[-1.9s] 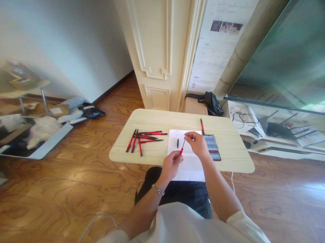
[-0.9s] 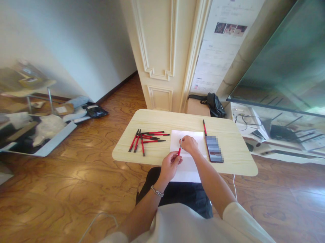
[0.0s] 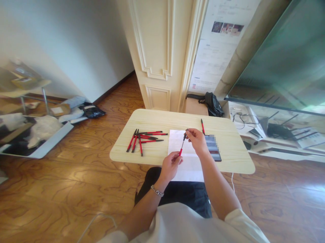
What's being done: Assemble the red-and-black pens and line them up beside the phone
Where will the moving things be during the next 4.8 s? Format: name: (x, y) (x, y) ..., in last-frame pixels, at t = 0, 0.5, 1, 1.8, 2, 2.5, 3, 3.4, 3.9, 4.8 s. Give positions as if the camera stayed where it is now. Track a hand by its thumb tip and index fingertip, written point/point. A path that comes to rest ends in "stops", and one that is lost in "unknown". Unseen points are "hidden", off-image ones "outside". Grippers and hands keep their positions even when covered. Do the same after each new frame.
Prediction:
red-and-black pen: (180, 153) (181, 154) (183, 156) (183, 156) (184, 156) (184, 156) (184, 158) (178, 149) (188, 147) (201, 145)
black pen tip section: (185, 136) (183, 145) (185, 146) (186, 145) (186, 146) (185, 147) (185, 149) (165, 144) (180, 150) (195, 152)
left hand: (182, 157)/(182, 154) (183, 158)/(184, 155) (186, 158)/(184, 157) (185, 157)/(186, 157) (186, 158)/(185, 158) (186, 157)/(186, 157) (187, 160)/(184, 161) (179, 149)/(177, 148) (185, 155)/(184, 149) (172, 151)/(172, 148)
right hand: (187, 132)/(186, 131) (185, 142)/(184, 142) (186, 143)/(185, 143) (189, 142)/(184, 142) (186, 144)/(186, 146) (188, 143)/(183, 143) (185, 144)/(184, 148) (189, 149)/(188, 150) (202, 140)/(197, 142) (212, 134)/(205, 138)

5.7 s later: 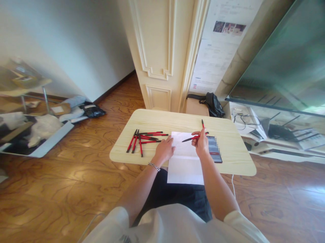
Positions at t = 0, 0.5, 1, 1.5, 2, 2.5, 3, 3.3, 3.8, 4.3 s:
red-and-black pen: (195, 138) (187, 134) (183, 134) (182, 134) (190, 131) (202, 136) (202, 137) (198, 139) (193, 148) (212, 125)
black pen tip section: (186, 140) (178, 134) (176, 135) (175, 135) (181, 135) (193, 142) (196, 143) (188, 142) (186, 139) (211, 118)
left hand: (174, 147)/(175, 139) (175, 149)/(175, 139) (173, 146)/(174, 139) (173, 146)/(173, 139) (173, 145)/(173, 139) (171, 143)/(173, 137) (180, 148)/(180, 144) (189, 148)/(190, 145) (187, 142)/(187, 143) (183, 148)/(183, 145)
right hand: (205, 129)/(194, 133) (181, 133)/(180, 134) (177, 135)/(177, 135) (177, 135)/(176, 136) (185, 129)/(182, 132) (212, 129)/(201, 137) (211, 128)/(202, 129) (204, 134)/(202, 134) (194, 153)/(192, 152) (211, 128)/(211, 129)

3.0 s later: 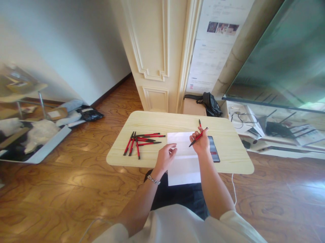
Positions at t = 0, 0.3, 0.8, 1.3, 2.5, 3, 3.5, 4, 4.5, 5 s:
red-and-black pen: (198, 137) (193, 140) (189, 149) (209, 125) (203, 126) stops
red-and-black pen: (138, 150) (138, 150) (138, 150) (138, 150) (138, 150) (138, 150) (138, 150) (137, 146) (180, 153) (183, 151)
black pen tip section: (192, 144) (183, 143) (181, 140) (208, 118) (202, 121) stops
left hand: (177, 149)/(177, 145) (186, 149)/(187, 146) (184, 143)/(184, 144) (181, 149)/(180, 145) (173, 151)/(174, 148) (173, 150)/(173, 147) (152, 148)/(152, 146) (140, 150)/(138, 154) (183, 156)/(182, 160) (175, 155)/(177, 151)
right hand: (208, 127)/(199, 129) (201, 134)/(199, 134) (191, 153)/(190, 153) (208, 128)/(208, 129) (202, 129)/(204, 130) (203, 129)/(204, 130) (204, 124)/(206, 126) (192, 140)/(191, 144) (181, 149)/(178, 151) (182, 147)/(182, 145)

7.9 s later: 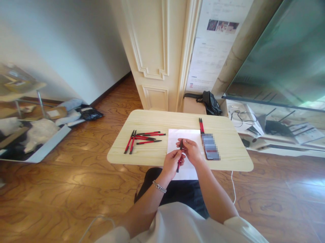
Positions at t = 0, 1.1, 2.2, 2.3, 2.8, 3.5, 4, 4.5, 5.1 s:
red-and-black pen: (179, 159) (178, 160) (177, 164) (177, 163) (173, 164) (174, 163) stops
black pen tip section: (181, 144) (181, 146) (186, 139) (184, 143) (178, 144) stops
left hand: (182, 150)/(185, 154) (181, 152)/(184, 152) (181, 154)/(182, 152) (180, 153)/(181, 152) (175, 153)/(176, 152) (177, 152)/(177, 151) (178, 154)/(178, 153) (180, 153)/(181, 153) (179, 154)/(179, 151)
right hand: (183, 140)/(179, 140) (182, 141)/(179, 141) (189, 134)/(187, 133) (186, 138)/(184, 137) (177, 141)/(178, 140) (177, 141)/(176, 145) (180, 140)/(182, 145) (178, 148)/(178, 150) (183, 141)/(184, 142)

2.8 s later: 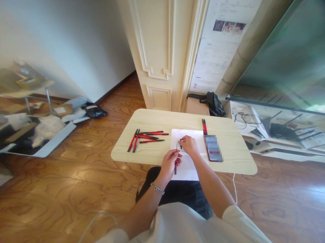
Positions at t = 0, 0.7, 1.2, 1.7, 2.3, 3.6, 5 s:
red-and-black pen: (176, 164) (177, 163) (177, 165) (179, 165) (179, 164) (181, 163) (194, 145)
thin pen refill: (177, 146) (178, 147) (179, 149) (180, 149) (187, 142) stops
right hand: (180, 141)/(181, 140) (180, 141)/(179, 145) (183, 141)/(185, 145) (181, 148)/(181, 150) (186, 141)/(187, 142) (192, 141)/(190, 142) (194, 142)/(195, 143)

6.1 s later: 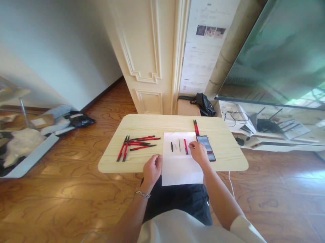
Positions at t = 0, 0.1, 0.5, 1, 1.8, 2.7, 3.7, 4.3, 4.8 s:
red-and-black pen: (186, 146) (186, 146) (186, 147) (183, 146) (171, 157) (174, 157) stops
left hand: (162, 158)/(162, 158) (162, 158)/(162, 158) (161, 157)/(161, 158) (172, 156)/(173, 151) (175, 158)/(175, 156) (177, 159)/(178, 157) stops
right hand: (191, 146)/(189, 145) (188, 142)/(188, 144) (185, 141)/(187, 144) (185, 140)/(184, 143) (184, 146)/(181, 144) (181, 147)/(179, 146) (182, 147)/(179, 147) (180, 138)/(180, 140) (184, 137)/(184, 137)

